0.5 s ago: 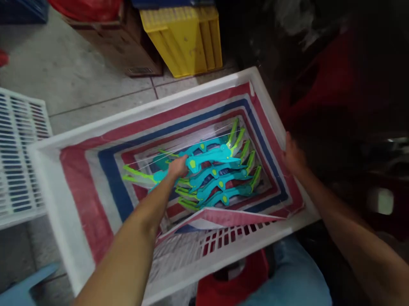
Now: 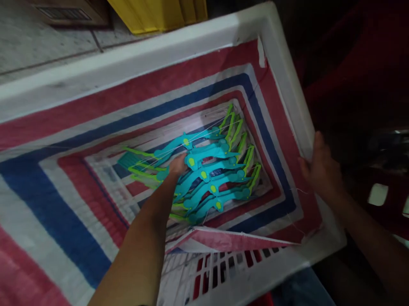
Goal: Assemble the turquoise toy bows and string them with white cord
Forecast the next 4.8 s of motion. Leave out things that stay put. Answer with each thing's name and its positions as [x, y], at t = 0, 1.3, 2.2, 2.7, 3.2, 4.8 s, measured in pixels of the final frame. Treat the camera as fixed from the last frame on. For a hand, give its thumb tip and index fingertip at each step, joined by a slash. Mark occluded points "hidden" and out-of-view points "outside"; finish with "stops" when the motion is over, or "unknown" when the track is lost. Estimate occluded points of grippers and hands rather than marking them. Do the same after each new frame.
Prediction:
turquoise and green toy bow: [199, 154] [186, 142] hidden hidden hidden hidden
left hand: [190, 163]/[189, 157] [184, 167]/[181, 156] [295, 236]/[269, 211] unknown
right hand: [300, 157]/[316, 132] [293, 157]/[314, 131] [348, 177]/[352, 147] unknown

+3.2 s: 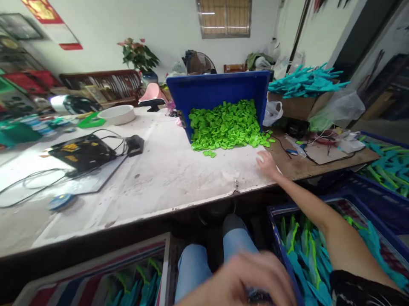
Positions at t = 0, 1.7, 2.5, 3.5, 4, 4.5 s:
large blue plastic bin: [220, 100] [209, 99] hidden [183, 106] [179, 113] [179, 113]
pile of green plastic pieces: [227, 126] [221, 126] hidden [185, 136] stops
right hand: [257, 158]/[255, 155] [260, 132]/[260, 130] [249, 132]/[252, 132] [218, 128]/[227, 128] [266, 147]/[263, 146] [219, 133]/[221, 132]

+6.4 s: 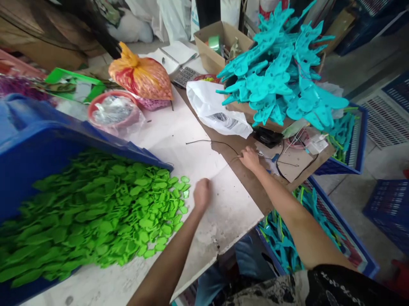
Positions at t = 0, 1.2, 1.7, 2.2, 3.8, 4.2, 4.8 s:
white plastic bag: [216, 109] [216, 109] [216, 109] [216, 105] hidden [195, 80] [185, 115]
bundle of white cords: hidden hidden hidden hidden hidden [255, 208] [250, 190]
thin black cable: [227, 147] [300, 164] [283, 152] hidden hidden hidden hidden
left hand: [209, 182]/[210, 184] [299, 154]/[293, 155] [210, 141]/[212, 141] [208, 127]/[211, 131] unknown
right hand: [241, 156]/[241, 154] [317, 137]/[312, 143] [295, 142]/[291, 143] [226, 128]/[226, 122] unknown

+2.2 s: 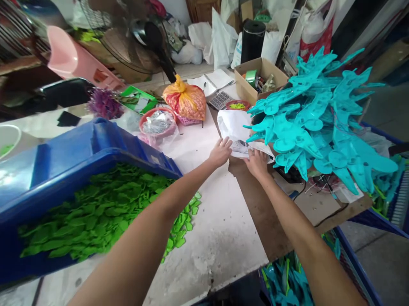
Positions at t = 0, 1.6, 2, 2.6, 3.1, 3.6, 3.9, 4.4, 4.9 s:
white plastic bag: [242, 134] hidden [227, 111] [212, 141] [213, 144] [187, 129] [206, 123] [212, 133] [215, 126]
bundle of white cords: hidden hidden [262, 245] [260, 221] [260, 221] [260, 221] [260, 221] [260, 221] [264, 223]
blue plastic piece: hidden hidden hidden hidden hidden [221, 136] [229, 116] [216, 111] [226, 110]

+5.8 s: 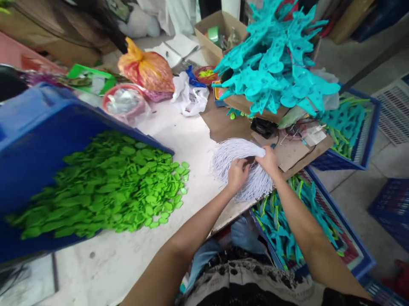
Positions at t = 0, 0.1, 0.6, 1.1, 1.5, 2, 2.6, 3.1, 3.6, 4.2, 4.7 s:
bundle of white cords: [243, 163] [242, 164] [229, 172] [217, 184] [225, 162] [219, 173] [225, 139] [231, 142] [230, 136] stops
left hand: [247, 166]/[247, 161] [250, 164]/[247, 152] [224, 189]/[228, 174] [185, 205]/[208, 187] [205, 171]/[227, 154] [202, 169]/[216, 149] [212, 131]/[209, 133] [231, 143]/[231, 142] [235, 143]/[235, 137] stops
right hand: [257, 157]/[261, 149] [256, 160]/[260, 151] [234, 178]/[222, 151] [206, 174]/[205, 151] [216, 206]/[229, 164] [225, 201]/[227, 179] [238, 160]/[238, 159] [244, 146]/[246, 144] [238, 134]/[237, 136] [238, 133]/[236, 135] [240, 129]/[239, 131]

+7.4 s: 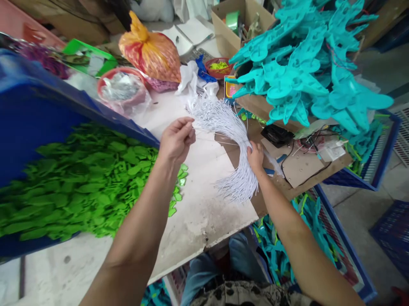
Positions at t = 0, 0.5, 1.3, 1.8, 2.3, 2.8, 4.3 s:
single white cord: [217, 136] [215, 119] [240, 149] [232, 167] [200, 227] [214, 233] [216, 133]
left hand: [191, 122]/[189, 121] [191, 117]/[193, 115] [193, 151]/[196, 147] [188, 187]/[184, 192] [201, 210]/[202, 212] [221, 214]/[219, 217] [216, 102]/[216, 102]
right hand: [249, 147]/[249, 141] [237, 133]/[233, 127] [285, 148]/[286, 155] [273, 148]/[273, 152] [208, 115]/[210, 113] [256, 155]/[255, 148] [266, 242]/[263, 246]

